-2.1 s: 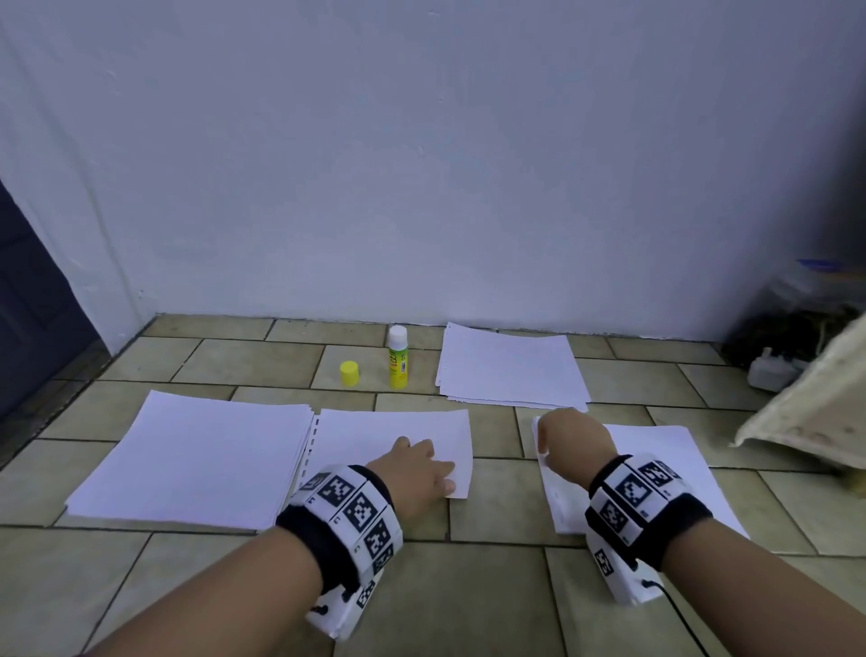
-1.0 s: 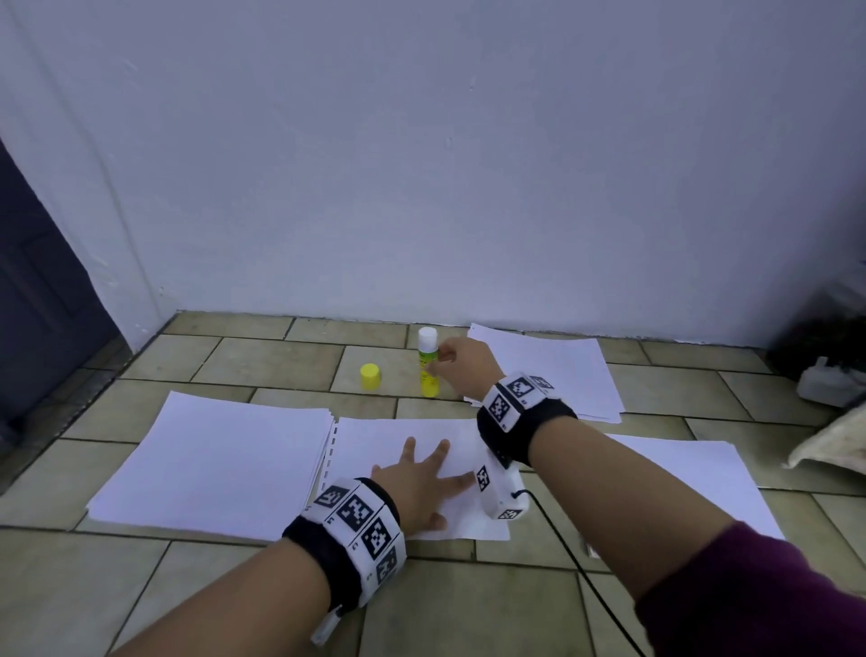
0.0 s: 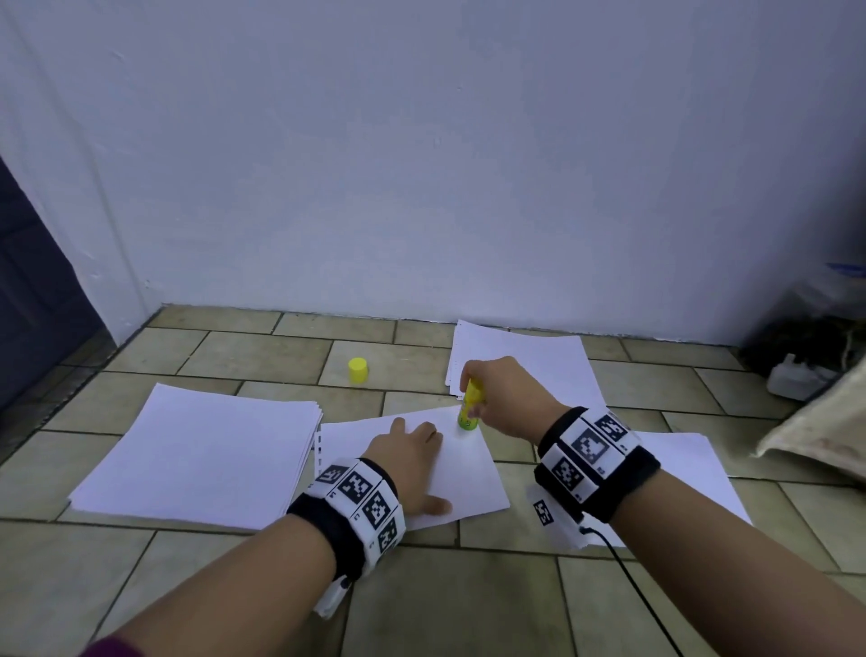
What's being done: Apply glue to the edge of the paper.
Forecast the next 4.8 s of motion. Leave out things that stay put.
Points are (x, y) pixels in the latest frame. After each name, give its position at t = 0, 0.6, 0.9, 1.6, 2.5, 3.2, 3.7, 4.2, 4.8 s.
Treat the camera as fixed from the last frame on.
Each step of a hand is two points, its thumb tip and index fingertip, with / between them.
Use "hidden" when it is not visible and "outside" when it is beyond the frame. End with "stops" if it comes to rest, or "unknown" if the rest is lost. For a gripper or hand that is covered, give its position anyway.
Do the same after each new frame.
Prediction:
yellow glue stick: (471, 405) (510, 422) (504, 388) (441, 389) (514, 409) (458, 390) (511, 447) (502, 403) (427, 392)
white perforated paper sheet: (409, 469) (412, 499) (420, 501) (425, 477) (429, 483) (406, 489) (414, 486) (423, 511) (428, 494)
left hand: (452, 503)/(434, 442) (413, 492)/(419, 445) (434, 507)/(431, 455) (425, 499)/(410, 438) (423, 502)/(433, 451) (426, 509)/(419, 448) (412, 498)/(433, 443) (434, 518)/(417, 455) (429, 524)/(397, 444)
right hand: (474, 402)/(463, 388) (504, 428)/(501, 406) (504, 385)/(501, 371) (442, 392)/(436, 377) (506, 404)/(504, 394) (455, 392)/(452, 379) (505, 448)/(495, 431) (498, 400)/(493, 383) (425, 396)/(422, 380)

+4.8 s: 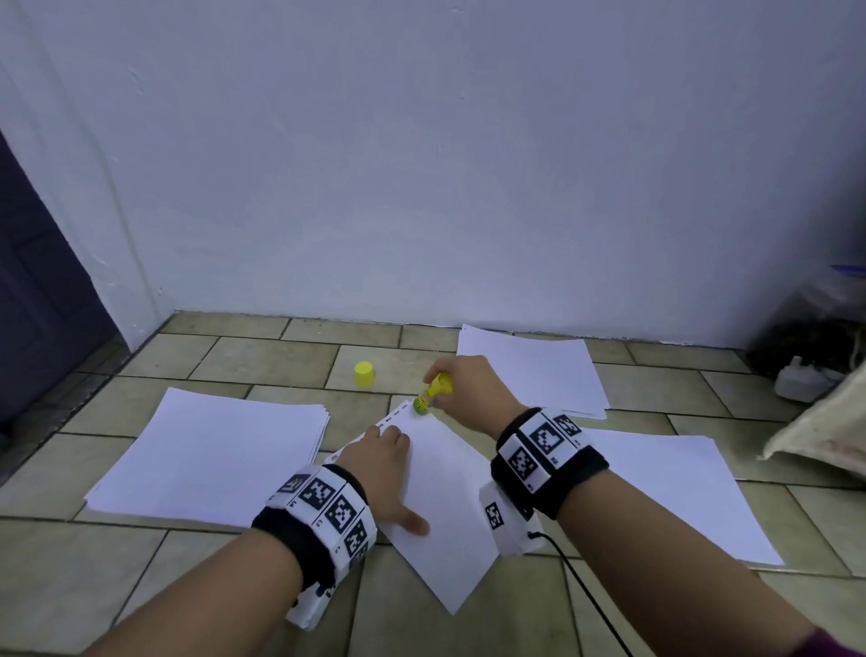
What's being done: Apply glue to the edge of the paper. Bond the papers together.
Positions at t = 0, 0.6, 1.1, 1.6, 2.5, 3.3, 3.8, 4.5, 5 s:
yellow glue stick: (432, 394) (510, 451) (531, 354) (427, 366) (404, 371) stops
white perforated paper sheet: (433, 496) (435, 498) (441, 490) (440, 479) (447, 478) (446, 478) (436, 526) (425, 529) (424, 530)
white perforated paper sheet: (666, 490) (666, 490) (666, 490) (666, 490) (642, 482) (568, 419) (449, 465) (451, 461) (454, 468)
left hand: (434, 525)/(403, 446) (409, 501)/(402, 436) (409, 521)/(401, 443) (382, 493)/(394, 443) (385, 497)/(389, 446) (383, 512)/(393, 440) (388, 508)/(390, 445) (379, 519)/(392, 434) (374, 518)/(376, 434)
right hand: (430, 399)/(426, 383) (507, 457)/(496, 437) (541, 344)/(540, 359) (420, 390)/(433, 378) (578, 478)/(615, 436) (539, 443)/(535, 399) (389, 483)/(429, 451) (386, 479)/(442, 426) (385, 485)/(435, 437)

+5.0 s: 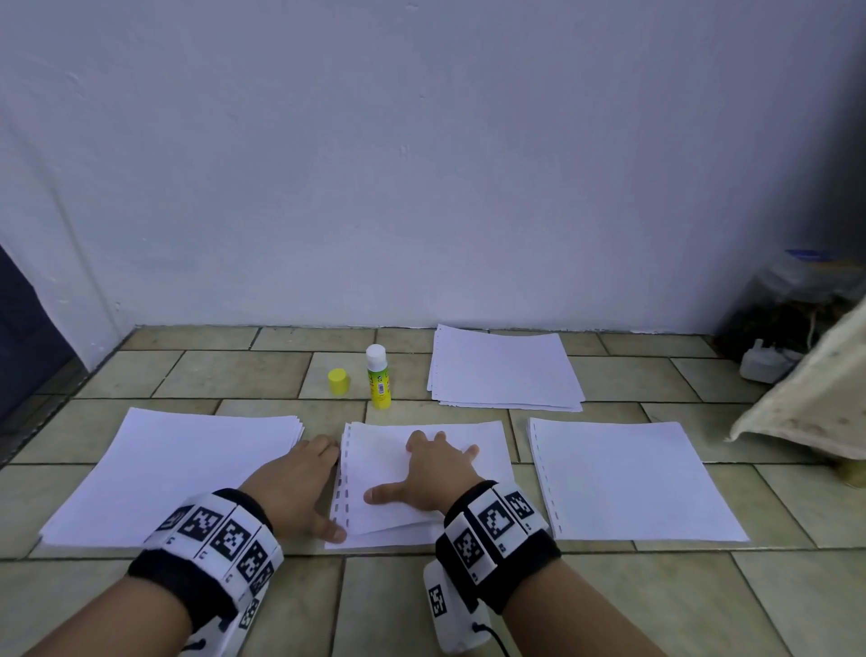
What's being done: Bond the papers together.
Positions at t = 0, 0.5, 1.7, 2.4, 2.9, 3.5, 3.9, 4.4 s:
white perforated paper sheet: (425, 477) (426, 477) (420, 485) (419, 484) (417, 490) (421, 533) (427, 522) (432, 526)
left hand: (354, 529)/(352, 442) (355, 528)/(357, 439) (343, 535)/(362, 440) (341, 531)/(357, 432) (338, 539)/(358, 440) (375, 487)/(386, 478) (382, 518)/(368, 439) (384, 518)/(363, 438)
right hand: (363, 495)/(413, 441) (361, 491)/(413, 440) (398, 510)/(412, 440) (413, 502)/(414, 431) (459, 469)/(473, 435) (428, 485)/(441, 458) (397, 488)/(384, 443) (459, 459)/(456, 429)

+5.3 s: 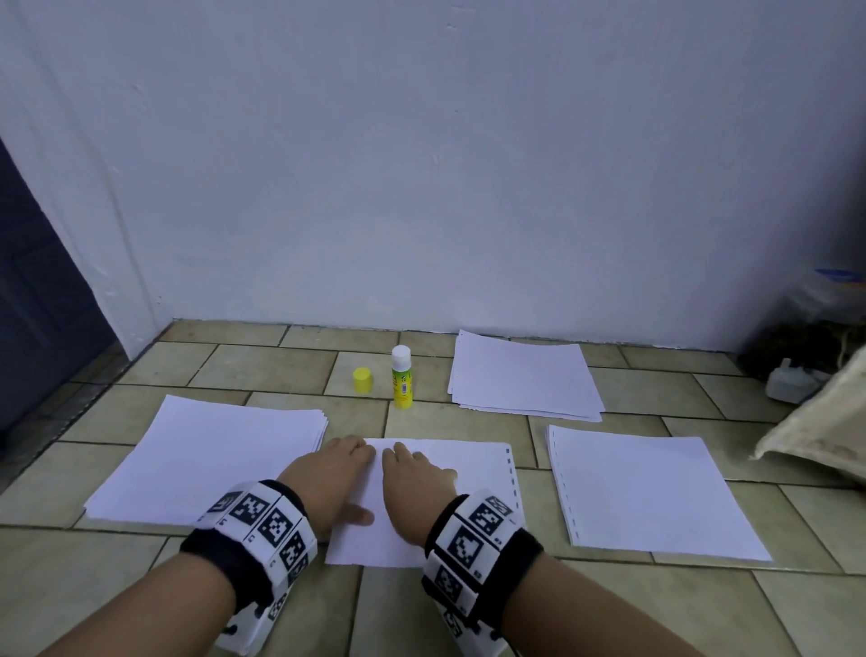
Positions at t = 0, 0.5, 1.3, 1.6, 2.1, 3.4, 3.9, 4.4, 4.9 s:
white perforated paper sheet: (433, 499) (431, 499) (429, 531) (432, 522) (438, 525) (430, 497) (431, 497) (432, 490) (438, 482)
left hand: (378, 512)/(374, 456) (380, 507)/(369, 434) (398, 496)/(395, 486) (403, 529)/(395, 450) (404, 522)/(393, 438) (385, 503)/(369, 435) (385, 504)/(366, 438) (385, 505)/(367, 440) (389, 494)/(367, 438)
right hand: (398, 497)/(395, 455) (472, 491)/(468, 441) (415, 508)/(425, 464) (418, 509)/(396, 448) (467, 525)/(470, 448) (467, 531)/(487, 438) (461, 543)/(496, 428) (474, 499)/(481, 431) (493, 484)/(491, 420)

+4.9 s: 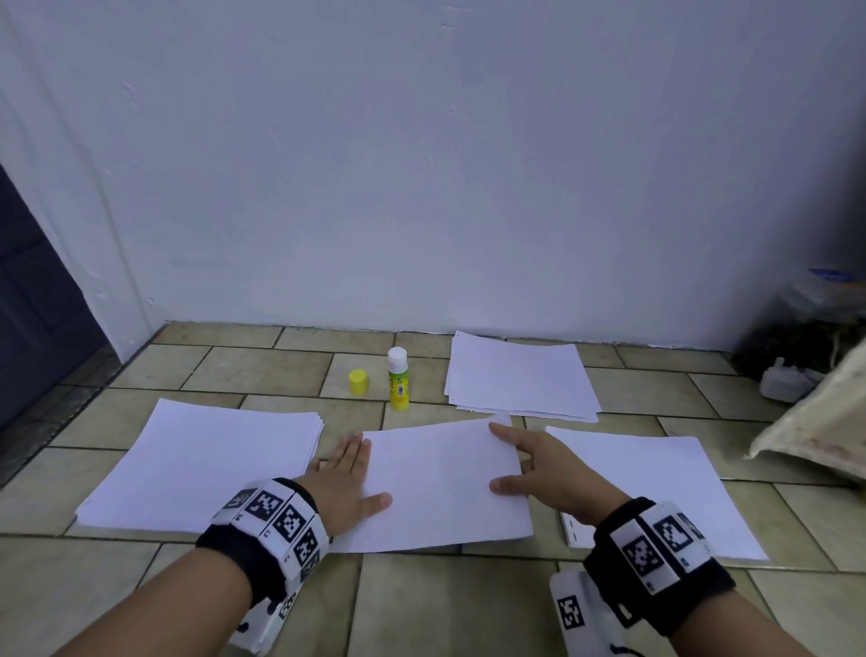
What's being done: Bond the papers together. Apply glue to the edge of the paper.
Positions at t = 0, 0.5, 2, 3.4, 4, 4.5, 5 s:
white perforated paper sheet: (436, 485) (514, 459) (507, 368) (514, 381) stops
white perforated paper sheet: (210, 463) (210, 463) (210, 463) (203, 446) (390, 469) (404, 471) (403, 473)
left hand: (386, 497)/(363, 441) (394, 529)/(366, 443) (392, 530)/(365, 441) (275, 453)/(280, 452) (411, 490)/(431, 478) (436, 525)/(435, 457) (412, 514)/(434, 453)
right hand: (490, 486)/(488, 422) (578, 431)/(543, 417) (504, 391)/(536, 357) (486, 523)/(532, 443) (557, 447)/(540, 447) (485, 410)/(486, 408) (396, 383)/(402, 366)

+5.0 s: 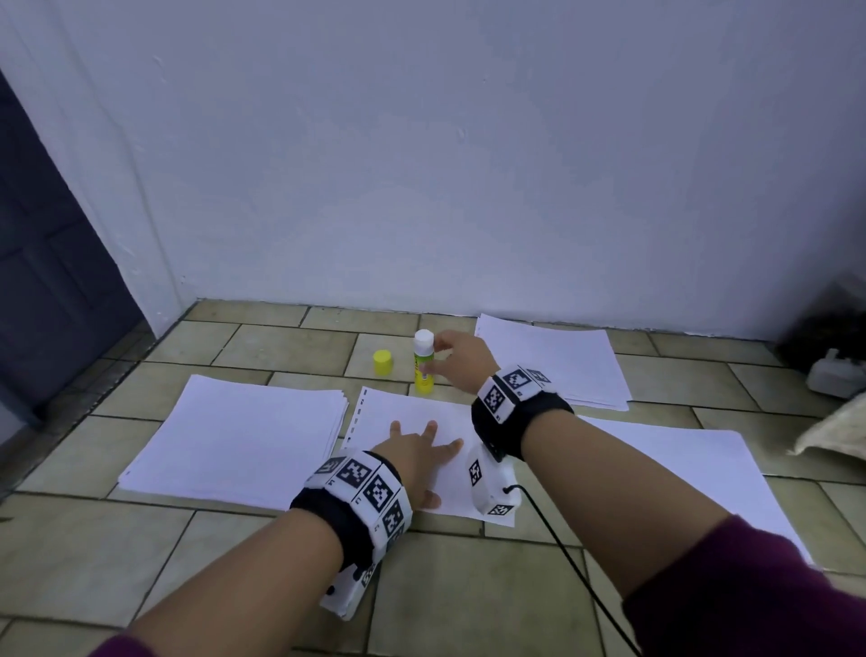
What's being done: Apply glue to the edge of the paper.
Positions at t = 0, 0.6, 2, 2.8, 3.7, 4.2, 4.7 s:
yellow glue stick: (424, 362) (524, 376) (535, 387) (471, 370) (551, 443) (530, 386) (481, 378)
white perforated paper sheet: (426, 454) (438, 461) (449, 492) (454, 479) (463, 487) (453, 483) (444, 478)
left hand: (435, 494)/(458, 435) (478, 505)/(461, 441) (453, 495)/(462, 442) (464, 501)/(438, 432) (446, 508)/(451, 439) (454, 507)/(453, 441) (453, 503)/(448, 436)
right hand: (421, 364)/(427, 347) (523, 382)/(529, 362) (536, 390)/(536, 370) (471, 370)/(478, 355) (544, 444)/(548, 430) (528, 383)/(534, 369) (487, 379)/(486, 363)

